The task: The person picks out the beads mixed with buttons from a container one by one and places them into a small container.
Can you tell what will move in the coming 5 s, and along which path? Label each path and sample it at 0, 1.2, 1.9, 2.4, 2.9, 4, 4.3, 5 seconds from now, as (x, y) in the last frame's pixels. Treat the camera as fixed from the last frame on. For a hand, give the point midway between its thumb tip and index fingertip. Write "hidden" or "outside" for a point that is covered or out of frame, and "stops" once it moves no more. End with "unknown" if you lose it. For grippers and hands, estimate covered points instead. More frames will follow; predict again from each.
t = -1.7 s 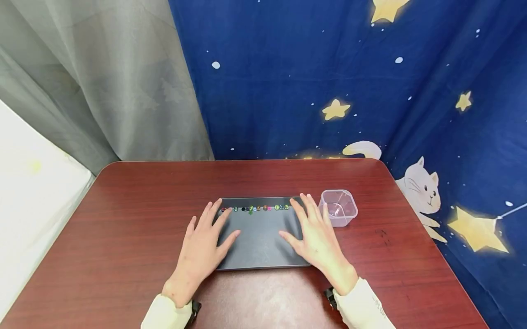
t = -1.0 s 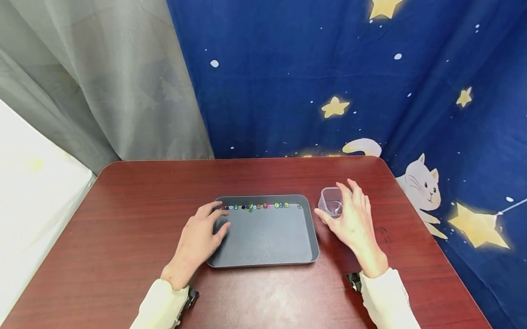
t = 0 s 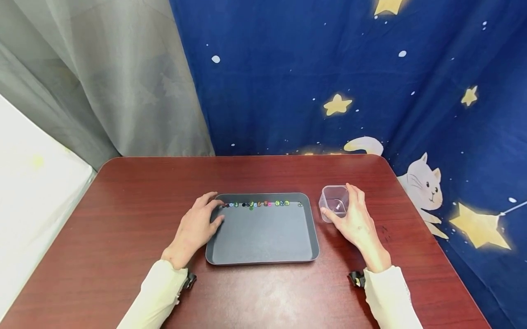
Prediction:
left hand: (218, 213) (221, 204) (229, 204) (230, 205) (232, 205) (228, 207) (228, 207) (227, 199)

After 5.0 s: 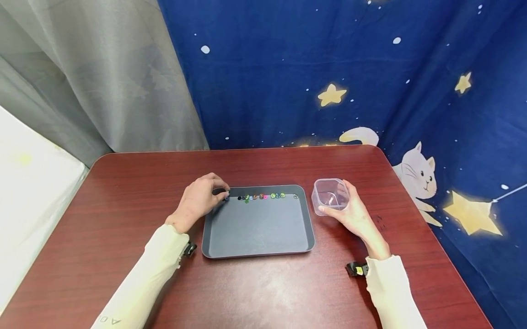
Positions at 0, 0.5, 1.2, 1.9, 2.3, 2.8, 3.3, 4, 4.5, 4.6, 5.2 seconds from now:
small green and white bead: (228, 192) (238, 184) (246, 182) (261, 185) (261, 185) (266, 184) (270, 184) (278, 185) (283, 186) (283, 187) (289, 187)
left hand: (222, 193) (233, 185) (242, 184) (256, 187) (257, 186) (262, 186) (265, 186) (273, 188) (278, 189) (279, 189) (284, 190)

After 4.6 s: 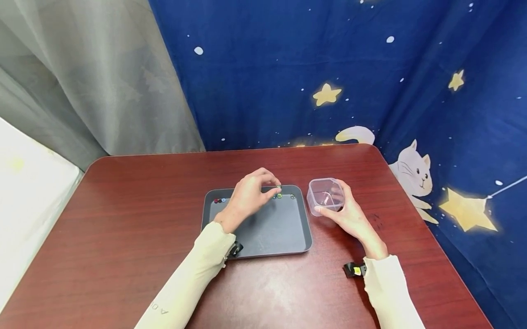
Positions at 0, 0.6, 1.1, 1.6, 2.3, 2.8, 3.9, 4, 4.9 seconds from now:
small green and white bead: (280, 187) (285, 187) (289, 188) (292, 189) (303, 191) (305, 191) (314, 191) (315, 191) (320, 191)
left hand: (276, 189) (281, 190) (285, 191) (289, 192) (300, 195) (302, 193) (311, 194) (312, 194) (316, 193)

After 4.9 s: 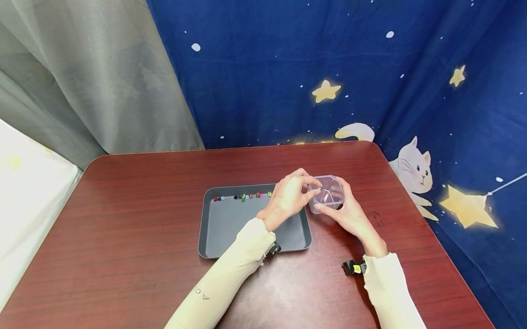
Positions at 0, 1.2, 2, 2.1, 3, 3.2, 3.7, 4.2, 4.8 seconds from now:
left hand: (316, 190) (307, 192) (292, 191) (292, 191) (278, 190) (275, 192) stops

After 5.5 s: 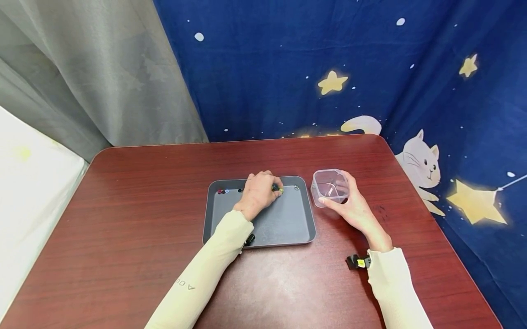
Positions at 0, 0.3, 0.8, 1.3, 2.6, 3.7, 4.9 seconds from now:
small yellow-green bead: (282, 190) (281, 190) (281, 189) (281, 187) (292, 179) (299, 178) (308, 177)
left hand: (277, 192) (277, 192) (277, 191) (278, 188) (287, 181) (295, 180) (305, 179)

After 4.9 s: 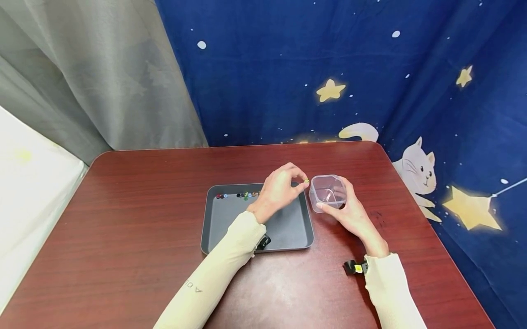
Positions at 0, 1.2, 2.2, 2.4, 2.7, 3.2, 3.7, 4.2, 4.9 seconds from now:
small yellow-green bead: (306, 182) (316, 185) (320, 186) (321, 186) (323, 187) (323, 189) hidden hidden hidden
left hand: (303, 184) (312, 188) (316, 188) (317, 188) (320, 189) (318, 190) (317, 190) (315, 190) (307, 189)

